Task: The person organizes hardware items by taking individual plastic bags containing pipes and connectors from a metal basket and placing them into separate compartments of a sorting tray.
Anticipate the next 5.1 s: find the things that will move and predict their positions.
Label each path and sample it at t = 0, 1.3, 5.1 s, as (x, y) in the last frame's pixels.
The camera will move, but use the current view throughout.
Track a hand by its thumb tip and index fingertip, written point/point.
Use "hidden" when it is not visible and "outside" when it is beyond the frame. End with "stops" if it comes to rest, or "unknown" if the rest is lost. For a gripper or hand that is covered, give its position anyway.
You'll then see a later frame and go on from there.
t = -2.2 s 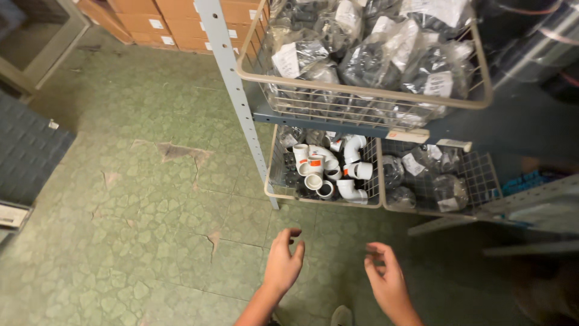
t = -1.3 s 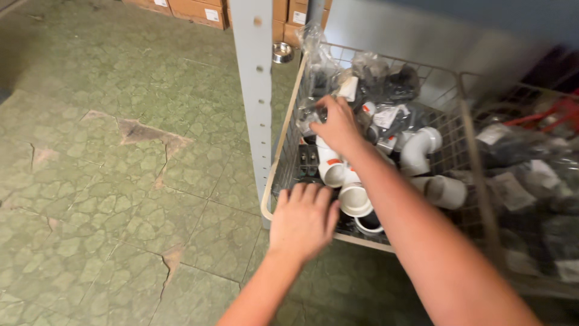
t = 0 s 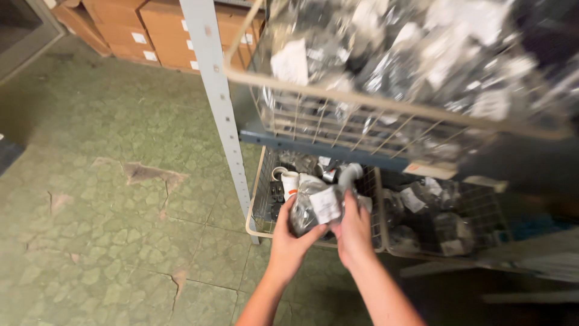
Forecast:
clear labeled bag of gray connectors: (317, 206) (328, 231) (391, 36)
left hand: (323, 227)/(298, 195) (343, 228)/(333, 191) unknown
right hand: (348, 190)/(340, 190) (355, 225)/(361, 188) outside

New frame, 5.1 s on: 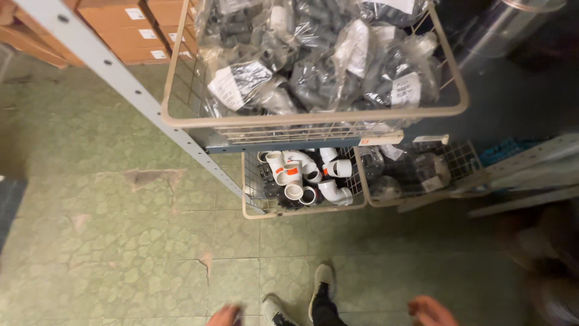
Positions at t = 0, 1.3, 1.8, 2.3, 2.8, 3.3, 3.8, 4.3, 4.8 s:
small clear labeled bag of gray fittings: hidden (309, 129) (307, 138) (301, 149) (295, 165) (296, 176) (285, 221) (319, 187) outside
right hand: (418, 308)/(411, 300) (317, 124)/(316, 108) (313, 137)/(314, 118) (305, 148)/(309, 136) (304, 160)/(311, 151) (311, 176)/(313, 165) (312, 235)/(316, 195) (344, 219)/(367, 171) outside

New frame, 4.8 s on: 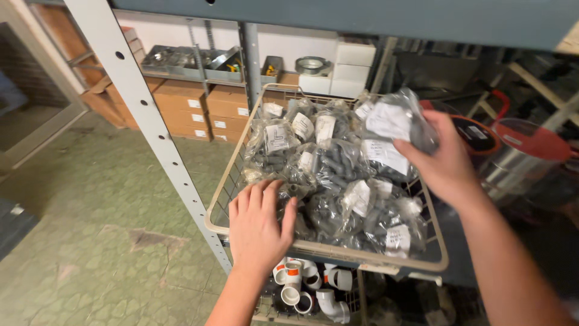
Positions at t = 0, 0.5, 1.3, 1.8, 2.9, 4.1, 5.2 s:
small clear labeled bag of gray fittings: (398, 122) (369, 121) stops
clear bag of gray fittings with folded label: hidden hidden hidden hidden (291, 210) (287, 222) (302, 293)
left hand: (292, 201)/(279, 183) (294, 200)/(279, 183) (254, 260)/(255, 259) outside (287, 293)/(279, 289) (290, 293)/(280, 286) (289, 312)/(280, 282)
right hand: (397, 144)/(418, 117) (375, 142)/(380, 116) outside outside (285, 213)/(303, 204) (283, 234)/(289, 216) (302, 305)/(308, 285)

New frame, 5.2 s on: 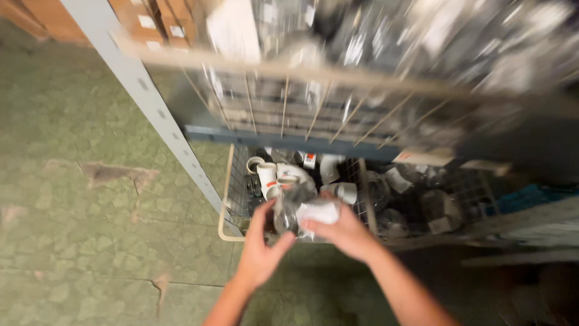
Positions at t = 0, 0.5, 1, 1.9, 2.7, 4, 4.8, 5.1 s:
clear bag of gray fittings with folded label: (306, 210) (280, 258) (371, 162) (370, 107) outside hidden hidden hidden
left hand: (291, 233)/(275, 200) (265, 265)/(254, 215) (360, 134)/(324, 109) (379, 28)/(340, 19) outside (241, 281)/(235, 267) (271, 208)/(264, 203) (278, 206)/(269, 198)
right hand: (305, 225)/(311, 202) (296, 308)/(315, 236) (448, 162)/(431, 114) outside (503, 92)/(503, 64) (470, 265)/(475, 259) (312, 195)/(312, 188) (276, 142)/(281, 130)

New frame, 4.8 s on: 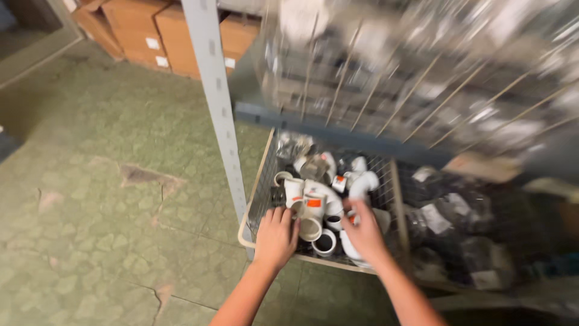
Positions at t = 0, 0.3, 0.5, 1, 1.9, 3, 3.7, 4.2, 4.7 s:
clear bag of poly insert elbows: (291, 147) (291, 147) (291, 147) (282, 148) (290, 144) (321, 251) (301, 276) (427, 146) (572, 15)
left hand: (299, 223)/(292, 217) (306, 222)/(297, 213) (305, 224)/(297, 215) (302, 224)/(295, 224) (305, 224)/(297, 222) (294, 259)/(301, 230) (282, 254)/(291, 235) (450, 26)/(436, 47) unknown
right hand: (343, 217)/(344, 210) (310, 161)/(316, 151) (294, 147)/(310, 133) (273, 161)/(297, 135) (303, 122)/(304, 127) (348, 228)/(353, 210) (400, 203)/(374, 228) (500, 236)/(503, 135) (521, 112)/outside

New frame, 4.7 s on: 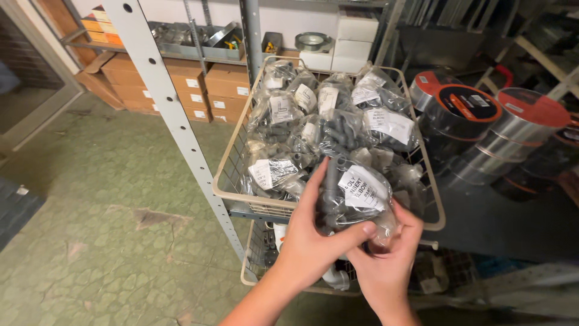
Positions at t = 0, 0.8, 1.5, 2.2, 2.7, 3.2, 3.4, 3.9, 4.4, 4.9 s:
clear bag of poly insert elbows: (356, 197) (358, 62) (321, 84) (321, 84) (321, 84) hidden hidden hidden hidden hidden
clear bag of dark fittings: (300, 182) (300, 182) (300, 182) (300, 182) (300, 182) (300, 182) (300, 182) (300, 176) (308, 178) (310, 201)
left hand: (369, 226)/(329, 159) (305, 151)/(289, 130) (301, 151)/(289, 144) (259, 245)/(262, 249) outside (285, 256)/(280, 250) (290, 253)/(281, 244) stops
right hand: (343, 236)/(390, 206) (347, 84)/(373, 44) (341, 73)/(354, 49) outside outside (329, 255)/(329, 247) (321, 218)/(323, 209) (295, 183)/(311, 166) (311, 174)/(316, 168) (318, 192)/(319, 199)

